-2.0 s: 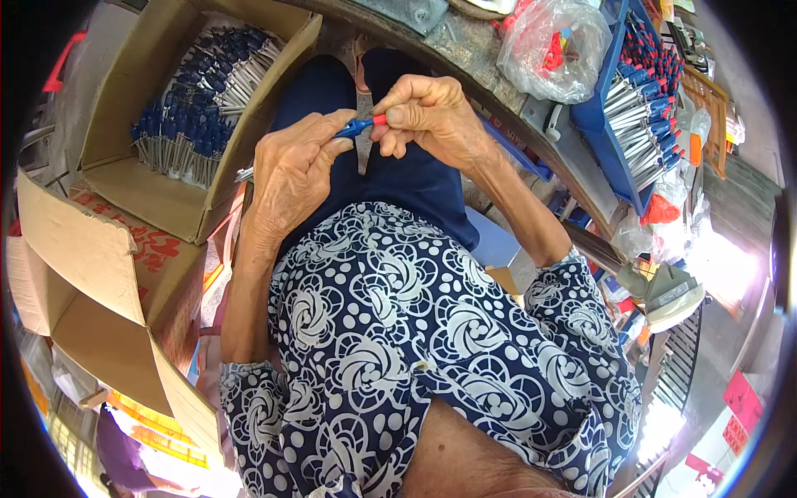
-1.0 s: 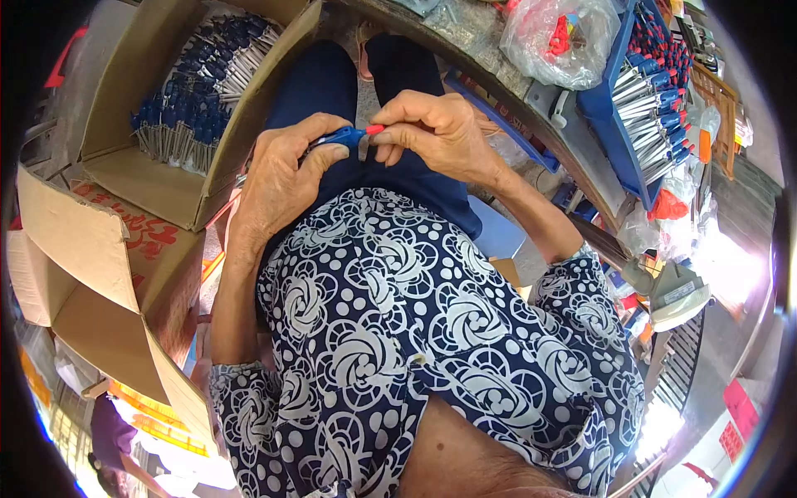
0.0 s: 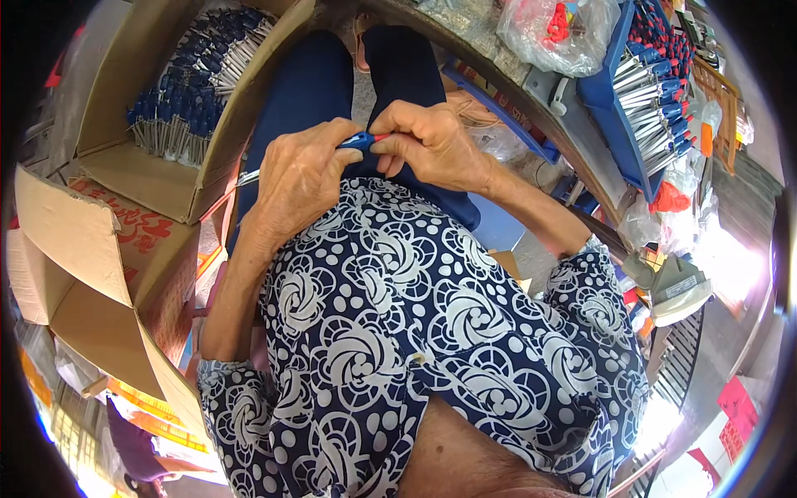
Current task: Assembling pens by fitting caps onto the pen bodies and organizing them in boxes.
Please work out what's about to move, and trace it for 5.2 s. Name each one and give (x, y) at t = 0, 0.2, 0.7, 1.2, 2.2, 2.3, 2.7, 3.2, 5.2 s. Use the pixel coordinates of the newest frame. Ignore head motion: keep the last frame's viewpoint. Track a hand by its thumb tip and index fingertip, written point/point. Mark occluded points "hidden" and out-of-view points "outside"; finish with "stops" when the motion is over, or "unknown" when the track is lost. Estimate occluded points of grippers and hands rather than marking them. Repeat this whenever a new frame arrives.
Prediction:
blue pen body with metal legs: (351, 142) (314, 124) hidden hidden (159, 216) (172, 208) hidden hidden hidden
small red cap: (380, 137) (344, 114) hidden hidden (125, 197) (137, 193) hidden hidden hidden
left hand: (352, 150)/(353, 136) (317, 135)/(317, 117) unknown
right hand: (377, 142)/(372, 138) (376, 126)/(368, 114) (399, 120)/(393, 114) (395, 118)/(390, 113) (401, 115)/(402, 112) stops

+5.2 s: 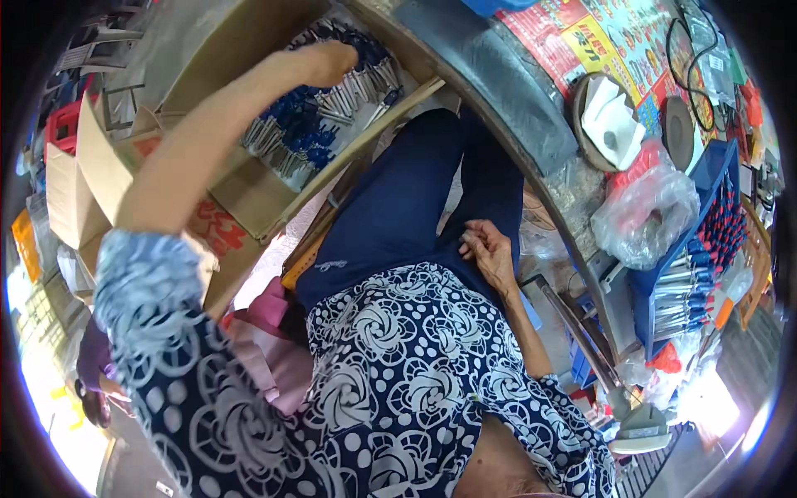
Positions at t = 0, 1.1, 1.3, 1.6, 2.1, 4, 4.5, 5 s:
blue pen body with metal legs: hidden hidden hidden (291, 77) (499, 43) (591, 101) (594, 122) (588, 135)
left hand: (335, 76)/(343, 70) (377, 109)/(371, 101) (344, 95)/(332, 96) (284, 71)/(282, 79) (511, 32)/outside (587, 113)/(604, 89) (595, 143)/(600, 108) (589, 155)/(597, 120)
right hand: (468, 234)/(465, 227) (468, 242)/(465, 233) (465, 236)/(463, 228) (462, 229)/(459, 221) (457, 216)/(454, 205) (626, 187)/(628, 178) (619, 174)/(620, 168) (617, 171)/(616, 168)

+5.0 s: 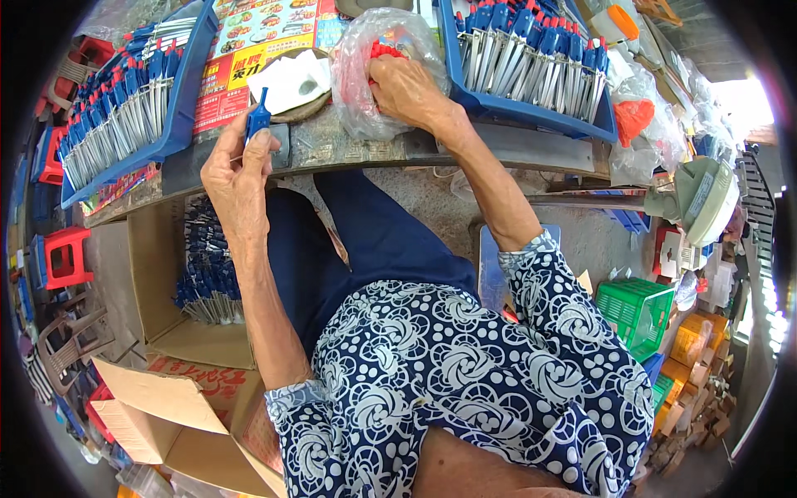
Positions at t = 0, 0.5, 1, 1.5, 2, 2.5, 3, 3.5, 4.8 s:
blue pen body with metal legs: (257, 122) (267, 122) (280, 121) (323, 127) (329, 132) (334, 139) (335, 154) (330, 170) (366, 294)
small red cap: hidden hidden hidden (366, 89) (360, 99) (361, 106) (361, 125) (350, 145) (387, 284)
left hand: (266, 129)/(257, 106) (277, 128)/(265, 107) (290, 127)/(281, 103) (327, 137)/(325, 110) (333, 143)/(332, 117) (334, 153)/(335, 127) (332, 166)/(336, 138) (328, 185)/(327, 159) (365, 298)/(364, 290)
right hand: (376, 80)/(379, 79) (377, 84)/(373, 79) (383, 69)/(379, 67) (373, 88)/(363, 86) (366, 100)/(354, 95) (374, 102)/(362, 98) (371, 122)/(359, 117) (360, 143)/(349, 139) (391, 279)/(387, 281)

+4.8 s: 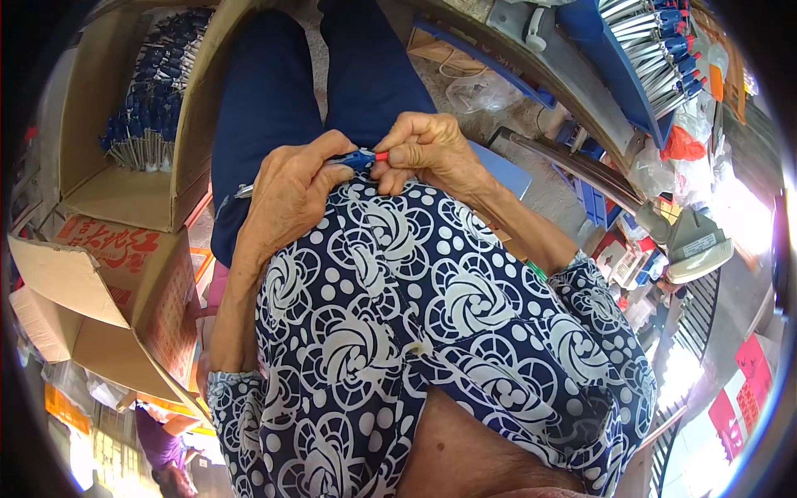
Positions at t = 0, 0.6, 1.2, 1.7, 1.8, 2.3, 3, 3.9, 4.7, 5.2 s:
blue pen body with metal legs: (349, 161) (343, 160) (351, 165) (341, 144) (325, 137) (194, 207) (134, 255) (181, 226) hidden hidden
small red cap: (381, 157) (374, 154) (381, 159) (375, 135) (358, 124) hidden hidden hidden hidden hidden
left hand: (345, 165)/(347, 154) (336, 167)/(340, 155) (351, 168)/(350, 162) (340, 151)/(340, 140) (327, 148)/(327, 130) unknown
right hand: (391, 152)/(383, 153) (381, 157)/(373, 153) (380, 163)/(382, 158) (368, 153)/(362, 140) (366, 144)/(360, 128) (364, 115)/(360, 108) (382, 109)/(383, 104) (386, 107)/(388, 103) (380, 108)/(380, 103) (371, 119)/(367, 114)

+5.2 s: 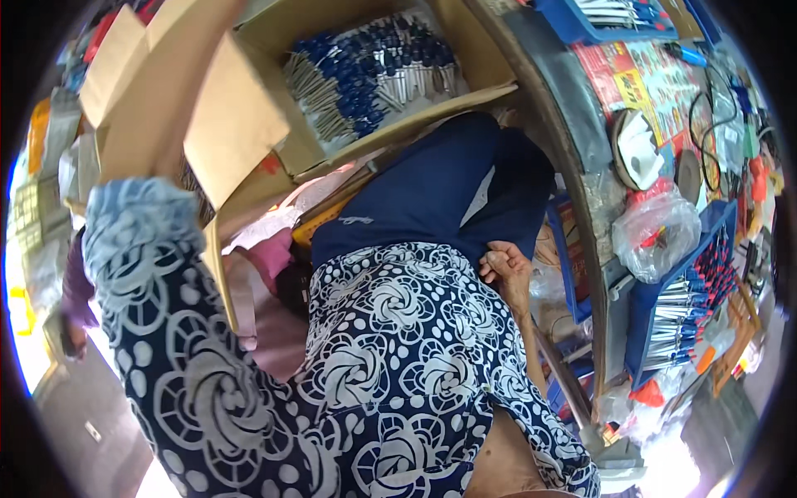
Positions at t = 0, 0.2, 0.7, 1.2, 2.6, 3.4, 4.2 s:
blue pen body with metal legs: hidden hidden hidden hidden (393, 85) (402, 40) (628, 125)
left hand: outside (392, 3)/outside (362, 94)/(365, 91) (359, 96)/(365, 91) (394, 94)/(400, 82) (374, 10)/(387, 19) (626, 131)/(644, 125)
right hand: (492, 252)/(489, 245) (489, 259)/(488, 251) (487, 270)/(484, 267) (486, 267)/(486, 264) (487, 268)/(485, 263) (486, 257)/(484, 251) (490, 243)/(485, 234)

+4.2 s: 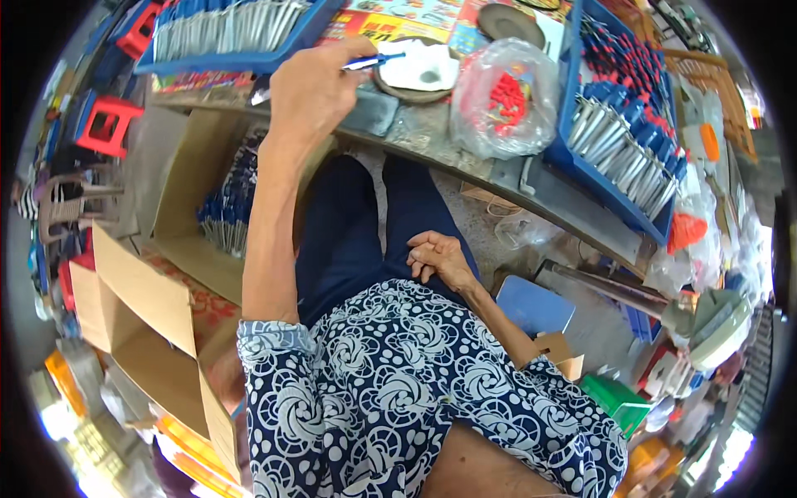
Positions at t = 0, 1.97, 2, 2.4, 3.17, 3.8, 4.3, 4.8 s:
blue pen body with metal legs: (357, 63) (348, 107) (348, 107) (376, 121) (403, 156) (399, 164) (402, 173) (391, 185)
small red cap: hidden hidden hidden hidden (455, 127) (441, 140) (438, 151) (425, 170)
left hand: (361, 69)/(368, 46) (352, 121)/(352, 99) (352, 123)/(353, 100) (384, 137)/(380, 111) (409, 173)/(410, 149) (397, 181)/(404, 156) (395, 186)/(402, 158) (386, 198)/(395, 172)
right hand: (416, 250)/(410, 245) (497, 102)/(499, 96) (497, 101)/(500, 96) (507, 104)/(510, 97) (467, 127)/(458, 116) (454, 134)/(443, 129) (446, 149)/(441, 145) (434, 164)/(426, 164)

